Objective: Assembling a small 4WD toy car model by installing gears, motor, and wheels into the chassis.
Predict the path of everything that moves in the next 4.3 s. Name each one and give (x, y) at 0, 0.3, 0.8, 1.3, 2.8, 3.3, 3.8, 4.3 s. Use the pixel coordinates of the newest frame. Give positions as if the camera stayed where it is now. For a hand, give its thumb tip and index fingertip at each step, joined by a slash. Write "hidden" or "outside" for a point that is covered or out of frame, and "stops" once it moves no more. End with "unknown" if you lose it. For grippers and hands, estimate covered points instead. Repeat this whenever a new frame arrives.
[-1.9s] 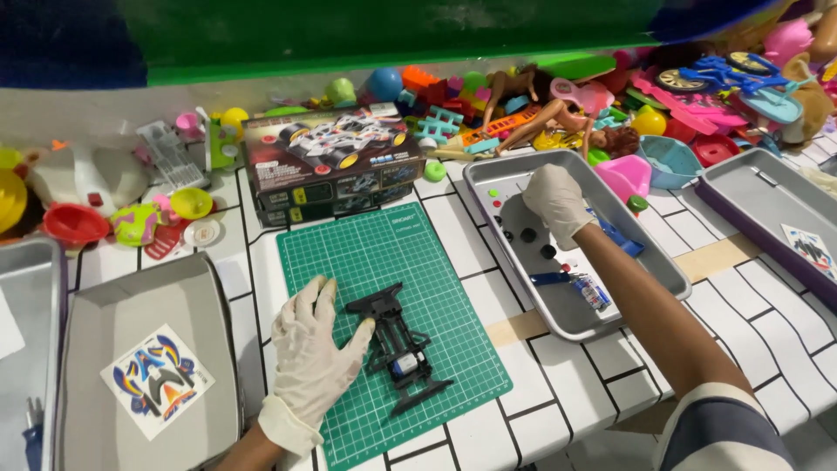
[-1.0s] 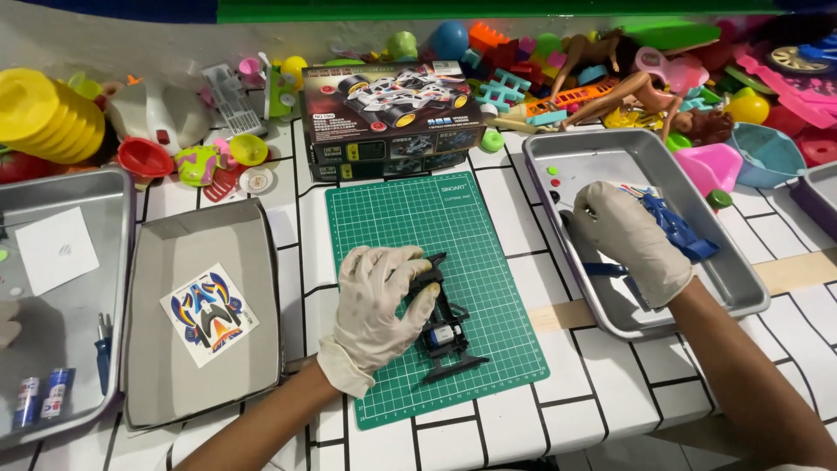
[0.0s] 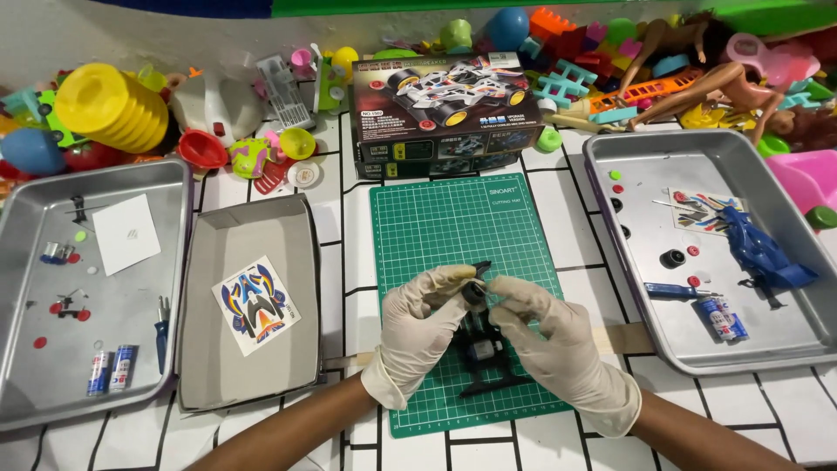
black toy wheel: (473, 293) (480, 291) (473, 287) (472, 288) (471, 314) (479, 324) (489, 310) (535, 285)
left hand: (474, 295)/(477, 273) (472, 296)/(482, 270) (478, 300)/(480, 269) (475, 302)/(476, 271) (487, 320)/(489, 298) (497, 330)/(499, 305) (496, 311)/(489, 297) (486, 342)/(499, 290)
right hand: (500, 315)/(500, 290) (503, 298)/(501, 282) (500, 304)/(495, 285) (502, 300)/(491, 282) (536, 308)/(504, 302) (539, 323)/(522, 329) (500, 316)/(494, 283) (539, 293)/(530, 261)

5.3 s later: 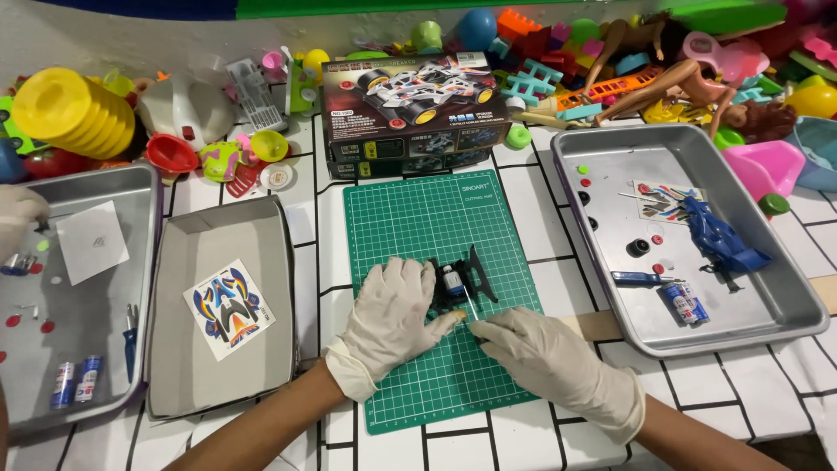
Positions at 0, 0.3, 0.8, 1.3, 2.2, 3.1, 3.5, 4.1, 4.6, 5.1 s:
black toy car chassis: (445, 287) (448, 287) (449, 289) (446, 285) (440, 284) (450, 286) (450, 283) (454, 284) (457, 281) (469, 278)
black toy wheel: (481, 336) (473, 321) (472, 319) (472, 318) (473, 316) (477, 314) (480, 312) (491, 300) stops
small green gear: (583, 169) (583, 169) (583, 169) (589, 150) hidden hidden hidden (455, 261) (453, 261) (472, 259)
thin metal axle: (471, 305) (467, 295) (467, 303) (467, 301) (466, 297) (469, 295) (471, 292) (474, 274) (474, 275) hidden
left hand: (463, 314)/(421, 278) (462, 317)/(424, 270) (474, 330)/(427, 264) (450, 315)/(432, 269) (446, 307)/(431, 270) (457, 258)/(457, 261) (463, 257)/(456, 263) (471, 271)/(458, 263) (475, 309)/(451, 256) (472, 309)/(472, 245)
right hand: (489, 341)/(479, 324) (482, 322)/(476, 312) (600, 191)/(583, 184) (591, 152)/(582, 152) (463, 263)/(452, 259) (482, 322)/(477, 306) (484, 317)/(480, 303) (491, 313)/(498, 291) (487, 305)/(504, 297) (483, 306)/(504, 303)

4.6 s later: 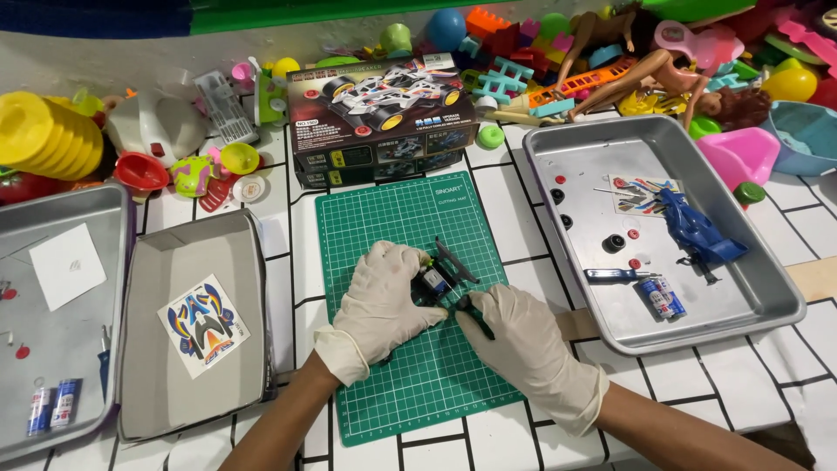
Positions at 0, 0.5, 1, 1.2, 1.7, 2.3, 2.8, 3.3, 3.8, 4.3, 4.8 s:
black toy car chassis: (429, 288) (446, 285) (439, 287) (444, 292) (439, 312) (433, 311) (432, 309) (429, 307) (447, 302) (458, 302) (450, 290)
black toy wheel: (462, 302) (458, 304) (452, 308) (458, 316) (465, 337) (464, 337) (463, 337) (466, 331) (469, 325) (473, 324) (455, 312)
black toy wheel: (613, 243) (613, 243) (614, 243) (615, 213) (483, 271) (481, 274) (481, 275) (466, 277) (462, 272) (458, 267) (454, 262)
small green gear: (424, 268) (441, 266) (444, 267) (459, 273) (476, 291) (472, 293) (470, 293) hidden hidden hidden (451, 271)
left hand: (449, 315)/(423, 263) (444, 316)/(441, 252) (455, 318)/(431, 254) (455, 326)/(452, 252) (469, 331)/(469, 276) (461, 336)/(465, 274) (461, 337)/(463, 272) (459, 332)/(453, 259) (454, 323)/(453, 254) (455, 331)/(452, 257) (455, 327)/(441, 240)
right hand: (460, 311)/(477, 302) (455, 313)/(477, 308) (619, 245)/(616, 236) (607, 231)/(608, 208) (484, 278)/(480, 260) (484, 281)/(479, 262) (483, 285)/(476, 268) (466, 351)/(455, 247) (456, 318)/(461, 247) (459, 328)/(460, 246) (637, 198)/(624, 191)

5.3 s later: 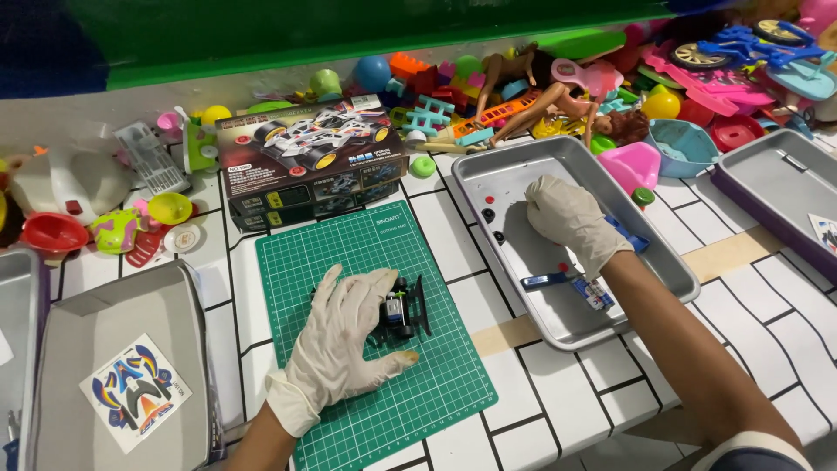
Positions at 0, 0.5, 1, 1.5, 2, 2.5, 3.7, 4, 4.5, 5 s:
black toy car chassis: (388, 311) (372, 316) (314, 307) (314, 307) (314, 307) (314, 307) (314, 307) (314, 307) (314, 307) (335, 313)
black toy wheel: (498, 237) (498, 235) (399, 295) (376, 295) (379, 297) (377, 296) (381, 300) (379, 300) (374, 298) (405, 278)
thin metal axle: (501, 234) (460, 274) (403, 331) (404, 325) hidden hidden (399, 313) hidden hidden hidden
left hand: (420, 359)/(394, 269) (413, 360)/(395, 278) (394, 328)/(391, 309) (380, 306)/(390, 303) (380, 309)/(393, 293) (378, 309)/(390, 290) (374, 313)/(382, 285) (378, 310)/(377, 294) (381, 311)/(370, 291) (396, 329)/(373, 313)
right hand: (537, 203)/(542, 213) (509, 242)/(489, 219) (414, 300)/(399, 267) (405, 297)/(394, 286) (407, 305)/(393, 293) (407, 304)/(390, 291) (440, 312)/(401, 298) (419, 305)/(398, 295) (395, 320)/(388, 291) (407, 323)/(389, 294)

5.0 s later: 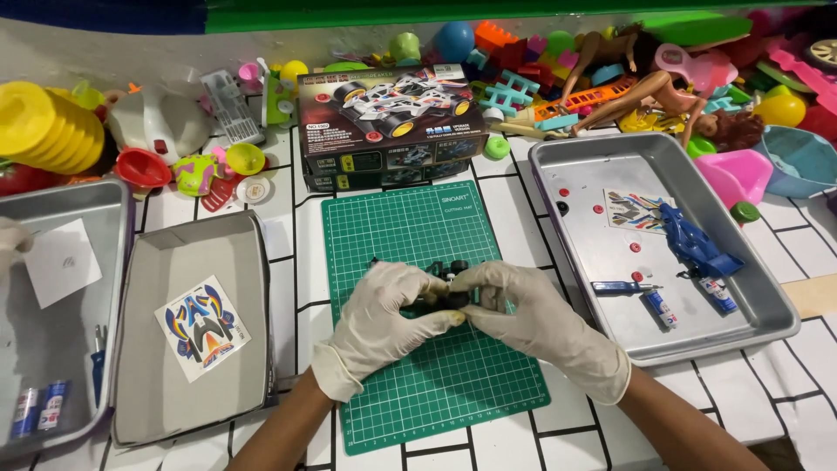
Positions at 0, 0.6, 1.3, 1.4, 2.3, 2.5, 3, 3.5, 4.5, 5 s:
black toy car chassis: (432, 296) (427, 294) (456, 308) (458, 309) (438, 334) (441, 337) (446, 359) (425, 297) (450, 298) (472, 311)
black toy wheel: hidden (437, 327) (419, 345) (423, 349) (415, 381) (415, 388) (460, 429) hidden hidden hidden
black toy wheel: (459, 267) (477, 294) (470, 341) (473, 334) (476, 370) (476, 376) (463, 352) (452, 331) hidden hidden
black toy wheel: (477, 264) (522, 243) (494, 272) (497, 269) (497, 288) (493, 289) (486, 276) (480, 264) (471, 315) (477, 347)
black toy wheel: (562, 208) (562, 208) (562, 208) (562, 208) (562, 208) (562, 208) (562, 208) (562, 208) (566, 199) (487, 268)
small green gear: hidden (466, 294) (461, 338) (464, 333) (461, 374) (463, 380) (451, 354) (441, 331) hidden hidden
left hand: (459, 315)/(435, 294) (424, 286)/(392, 237) (453, 300)/(435, 271) (450, 301)/(437, 277) (442, 303)/(435, 289) (446, 306)/(439, 292) (479, 343)/(459, 317) (432, 269)/(428, 262) (475, 330)/(445, 278) (474, 353)/(466, 298)
right hand: (468, 310)/(453, 277) (504, 260)/(509, 227) (481, 285)/(486, 258) (488, 281)/(489, 258) (494, 298)/(495, 274) (495, 298)/(493, 280) (495, 301)/(474, 292) (491, 277)/(484, 268) (563, 209)/(563, 192) (492, 274)/(479, 265)

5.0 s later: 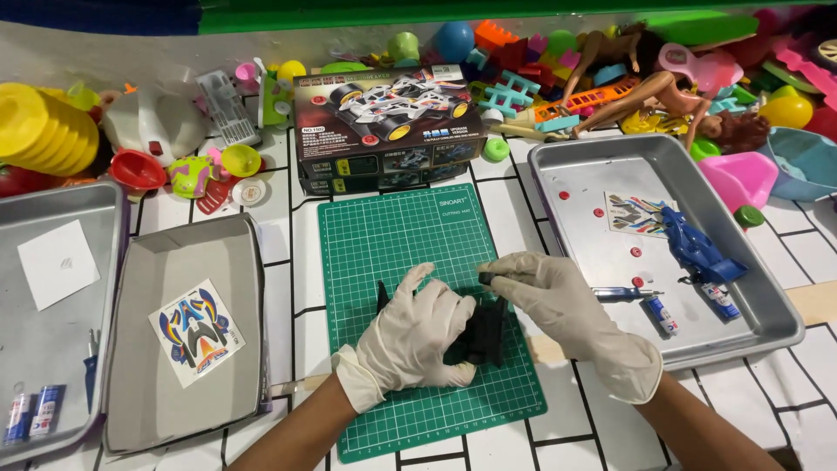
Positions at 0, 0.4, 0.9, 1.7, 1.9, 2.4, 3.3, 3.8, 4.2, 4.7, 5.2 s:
black toy car chassis: (468, 330) (467, 333) (467, 333) (469, 335) (469, 337) (461, 319) (446, 320) (447, 312) (415, 277) (454, 325) (443, 308)
black toy wheel: hidden hidden hidden hidden hidden hidden hidden hidden hidden (487, 337) (483, 300)
black toy wheel: (476, 357) (475, 359) (475, 358) (476, 359) (476, 361) (478, 354) (481, 343) (481, 334) hidden hidden hidden
black toy wheel: (487, 277) (478, 291) (476, 293) (474, 297) (475, 299) (467, 288) (475, 293) (478, 285) (463, 281) (445, 276) (427, 272)
small green gear: hidden hidden hidden hidden hidden hidden (404, 334) (408, 324) (438, 330) (476, 338) (477, 309)
left hand: (473, 364)/(465, 307) (474, 362)/(460, 315) (477, 359)/(459, 313) (476, 367)/(455, 317) (475, 366)/(456, 320) (471, 369)/(452, 288) (442, 358)/(433, 281) (439, 349)/(430, 268) (440, 318)/(368, 241) (429, 327)/(453, 289) (414, 294)/(397, 263)
right hand: (492, 283)/(478, 273) (487, 294)/(472, 289) (485, 297)/(473, 288) (486, 301)/(474, 290) (484, 304)/(471, 292) (471, 363)/(456, 266) (475, 346)/(460, 267) (472, 343)/(464, 253) (545, 252)/(578, 177) (730, 218)/(718, 204) (709, 274)/(718, 263)

